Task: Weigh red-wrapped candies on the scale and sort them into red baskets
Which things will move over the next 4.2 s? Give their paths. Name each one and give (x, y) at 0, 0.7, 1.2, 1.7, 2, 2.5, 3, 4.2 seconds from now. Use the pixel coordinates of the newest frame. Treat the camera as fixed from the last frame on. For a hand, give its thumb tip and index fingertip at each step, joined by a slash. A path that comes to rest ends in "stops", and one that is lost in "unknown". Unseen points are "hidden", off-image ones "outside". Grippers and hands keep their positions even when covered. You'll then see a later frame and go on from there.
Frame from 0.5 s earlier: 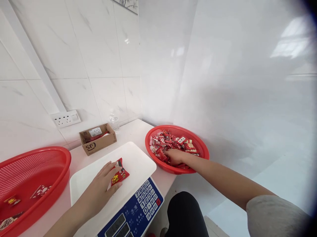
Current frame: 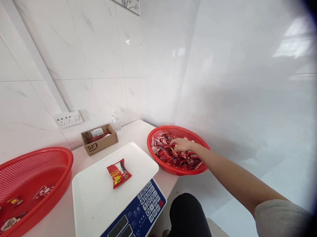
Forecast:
red and yellow snack packet: (119, 173) (118, 173) (124, 175) (122, 177) (113, 178) stops
red candy with white dots: hidden (141, 151) (138, 152) (140, 152) (137, 154) (138, 158) (127, 193) (130, 185)
red and gold candy packet: hidden (123, 169) (123, 169) (131, 161) (127, 166) stops
red plastic basket: (30, 188) (30, 188) (30, 188) (30, 188) (30, 188) (30, 188) (30, 188) outside
right hand: (174, 153)/(168, 146) (137, 161)/(130, 149) (138, 157)/(131, 150) (139, 156)/(133, 151) (137, 156)/(130, 152) (139, 156)/(133, 153) (129, 191)/(119, 180) (174, 171)/(170, 162)

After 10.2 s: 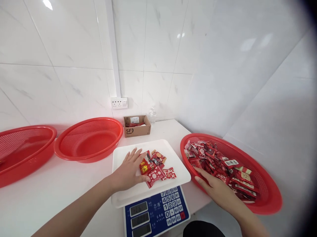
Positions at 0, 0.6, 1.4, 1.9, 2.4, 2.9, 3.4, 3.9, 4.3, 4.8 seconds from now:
red and yellow snack packet: (146, 165) (134, 148) hidden hidden hidden hidden hidden hidden hidden hidden
red candy with white floral pattern: (169, 174) (169, 174) (171, 172) (164, 164) (113, 127) hidden hidden hidden hidden hidden
red candy with white dots: (155, 175) (155, 175) (164, 163) hidden hidden hidden hidden hidden hidden hidden
left hand: (148, 177)/(146, 153) (129, 150)/(131, 146) (175, 181)/(170, 164) (161, 166)/(160, 162) (113, 129)/(111, 129) (112, 133)/(109, 126) unknown
right hand: (197, 175)/(194, 168) (197, 176)/(195, 168) (197, 176)/(194, 168) (197, 177)/(194, 169) (196, 177)/(194, 169) (197, 176)/(193, 167) (207, 182)/(197, 174) (196, 176)/(190, 157) (203, 180)/(190, 170) (195, 170)/(190, 165)

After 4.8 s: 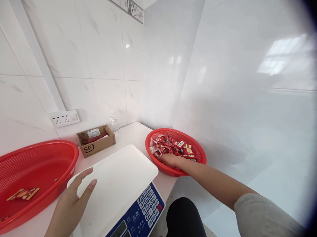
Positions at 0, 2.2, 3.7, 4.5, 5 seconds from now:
small red candy with pale label: hidden (122, 188) (122, 188) (119, 196) (116, 199)
dark red packet with white heart: hidden hidden (120, 175) (129, 179) (129, 179)
left hand: (94, 179)/(91, 170) (111, 195)/(114, 177) (111, 196)/(115, 188) (113, 203)/(115, 201) (103, 190)/(103, 192)
right hand: (161, 163)/(157, 160) (162, 168)/(153, 161) (132, 182)/(121, 164) (128, 196)/(119, 193) (159, 160)/(157, 161)

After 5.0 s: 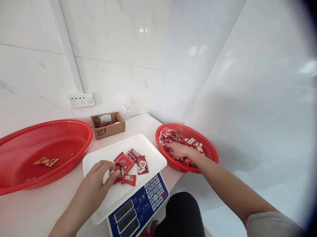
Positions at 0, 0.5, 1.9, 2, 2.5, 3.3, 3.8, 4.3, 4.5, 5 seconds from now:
small dark red and white candy: hidden hidden (165, 145) (157, 151) (132, 170) (136, 178) (138, 178) (134, 174) stops
left hand: (117, 170)/(116, 172) (116, 169)/(115, 170) (118, 173)/(120, 173) (119, 173)/(121, 173) (121, 176)/(125, 171) (124, 185)/(127, 179) (124, 182)/(126, 178) (122, 179)/(127, 176) (123, 179)/(125, 174) (116, 184)/(120, 178)

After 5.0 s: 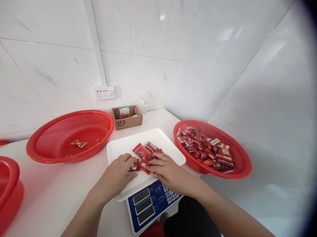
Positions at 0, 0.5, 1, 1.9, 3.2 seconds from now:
dark red candy packet: (135, 166) (136, 168) (137, 172) hidden hidden
left hand: (135, 171)/(139, 167) (139, 170)/(140, 163) (138, 171)/(143, 163) (151, 174)/(150, 150) (166, 169)/(163, 152)
right hand: (155, 173)/(145, 171) (154, 177)/(146, 173) (163, 166)/(155, 156) (187, 169)/(185, 168) (177, 164)/(174, 167)

